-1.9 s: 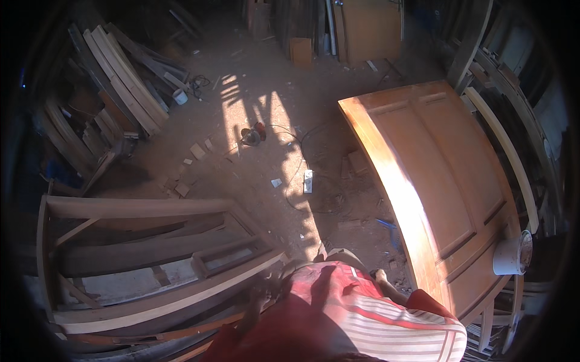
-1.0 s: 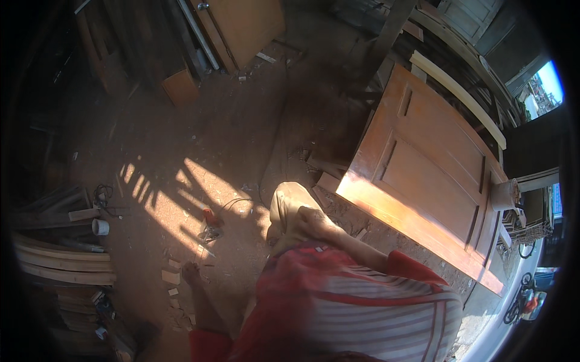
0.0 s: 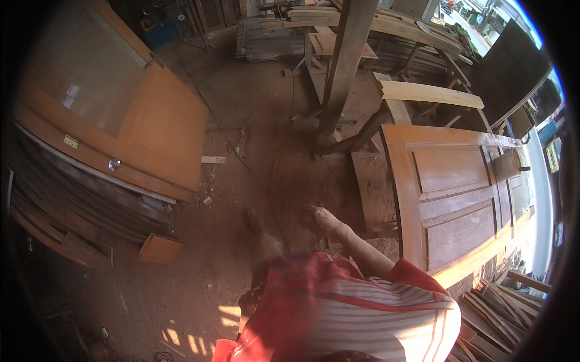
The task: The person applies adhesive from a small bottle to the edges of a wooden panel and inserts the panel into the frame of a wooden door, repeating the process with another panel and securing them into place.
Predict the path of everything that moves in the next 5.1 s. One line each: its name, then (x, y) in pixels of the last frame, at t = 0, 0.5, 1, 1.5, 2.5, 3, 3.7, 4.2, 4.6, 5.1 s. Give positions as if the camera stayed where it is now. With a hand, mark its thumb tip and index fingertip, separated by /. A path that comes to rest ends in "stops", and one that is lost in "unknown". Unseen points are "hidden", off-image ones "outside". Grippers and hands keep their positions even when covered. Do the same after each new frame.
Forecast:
raised wooden door panel: hidden (348, 5) (348, 5) (348, 5) (348, 5) (351, 0) (305, 1) (291, 26) (276, 27) (270, 18)
raised wooden door panel: (328, 44) (328, 44) (328, 44) (328, 44) (341, 53) (341, 55) (352, 58) stops
left hand: (256, 290)/(255, 293) (209, 181)/(211, 187) (247, 86)/(250, 91) (312, 24)/(315, 27) (350, 9)/(349, 13) (352, 5)/(354, 8) (281, 5)/(287, 11) (262, 31)/(265, 39) (285, 3)/(290, 0) (306, 10)/(303, 15)
right hand: (306, 222)/(300, 217) (287, 160)/(289, 162) (298, 92)/(302, 95) (322, 74)/(323, 82) (331, 70)/(332, 78) (332, 67)/(332, 74) (317, 68)/(313, 77) (308, 37)/(303, 43) (290, 37)/(284, 46) (283, 31)/(279, 41)

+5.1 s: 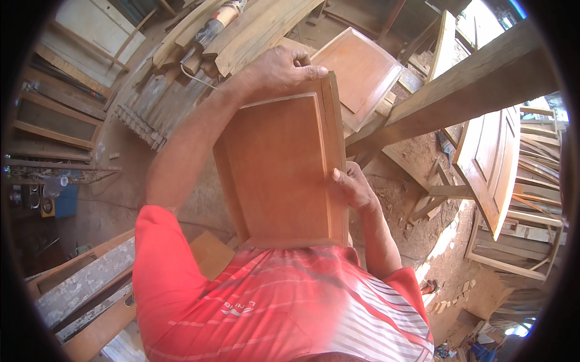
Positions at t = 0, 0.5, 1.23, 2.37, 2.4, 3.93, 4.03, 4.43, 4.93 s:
raised wooden door panel: (281, 165) (274, 167) (260, 183) (225, 223) (227, 222) (419, 243) (420, 245) hidden hidden
raised wooden door panel: (359, 74) (359, 74) (347, 75) (347, 137) (349, 145) (384, 303) (382, 306) (402, 318) (458, 289)
left hand: (325, 75)/(305, 78) (327, 76)/(299, 80) (213, 105)/(211, 112) (179, 165)/(182, 166) (185, 163)/(187, 165) (429, 215)/(419, 214) (428, 224)/(416, 224) unknown
right hand: (333, 171)/(320, 176) (329, 170)/(318, 177) (359, 110)/(352, 112) (375, 178)/(369, 168) (380, 189)/(375, 177) (359, 322)/(355, 322) (358, 322)/(353, 322) (389, 330)/(385, 330) (422, 335)/(420, 335)

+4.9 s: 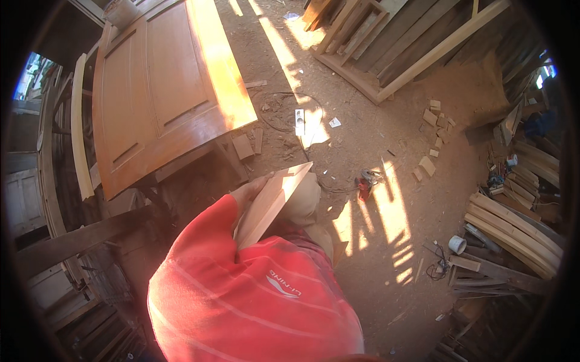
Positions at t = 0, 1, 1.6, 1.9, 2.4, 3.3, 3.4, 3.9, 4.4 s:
raised wooden door panel: (298, 237) (368, 36) outside outside outside (172, 9) (171, 4) outside outside
right hand: (356, 285)/(358, 283) (394, 47)/(391, 45) outside outside outside outside outside outside outside

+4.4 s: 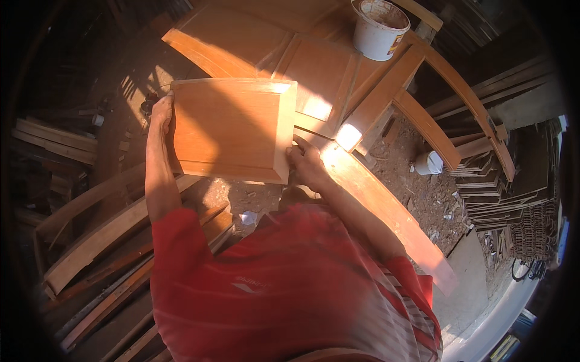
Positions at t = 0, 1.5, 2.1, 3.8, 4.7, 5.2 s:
raised wooden door panel: (233, 129) (325, 114) (330, 111) (329, 119) stops
left hand: (168, 94)/(171, 100) (257, 137)/(264, 140) (268, 147)/(272, 151) (269, 147)/(272, 145) (279, 148)/(275, 144) (279, 148)/(276, 144)
right hand: (289, 149)/(289, 140) (361, 132)/(379, 126) (372, 121)/(385, 120) (421, 30)/(427, 25) (294, 153)/(303, 154) (291, 150)/(300, 152)

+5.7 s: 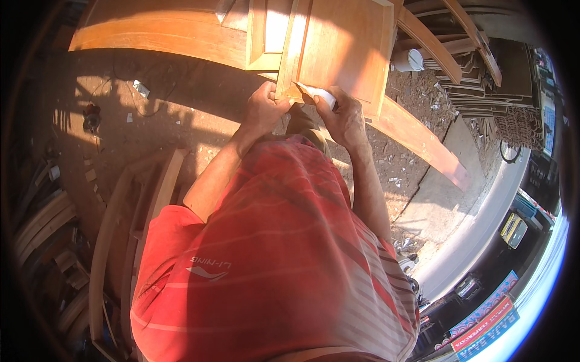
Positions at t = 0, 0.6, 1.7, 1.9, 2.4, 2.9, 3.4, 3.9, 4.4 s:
small white adhesive bottle: (323, 97) (324, 88) (322, 95) (320, 100) (317, 107) (318, 110) (321, 110) (324, 113) (328, 108)
left hand: (290, 101)/(282, 96) (290, 101)/(282, 96) (290, 102)/(284, 96) (292, 101)/(285, 96) (292, 101)/(281, 97) (280, 90)/(283, 94) (278, 90)/(291, 99) stops
right hand: (317, 98)/(322, 95) (318, 90)/(324, 88) (316, 95)/(322, 94) (315, 101)/(322, 100) (312, 107)/(319, 108) (312, 110)/(319, 109) (313, 110)/(319, 110) (318, 113)/(322, 111) (323, 109)/(324, 107)

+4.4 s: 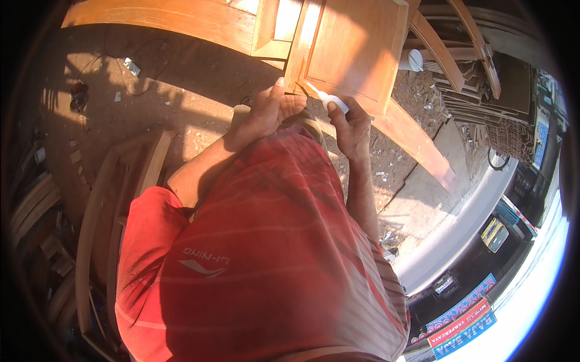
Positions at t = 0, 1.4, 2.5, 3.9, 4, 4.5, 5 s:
small white adhesive bottle: (333, 103) (338, 92) (377, 56) hidden hidden hidden hidden
left hand: (278, 79)/(294, 91) (272, 74)/(290, 85) (270, 73)/(281, 83) (287, 90)/(289, 97) (268, 73)/(282, 82) (269, 68)/(283, 76) (268, 65)/(278, 71)
right hand: (328, 105)/(329, 102) (340, 94)/(333, 88) (376, 61)/(375, 54) (403, 7)/(417, 7) (407, 26)/(421, 26) (368, 97)/(381, 98) (368, 97)/(381, 98)

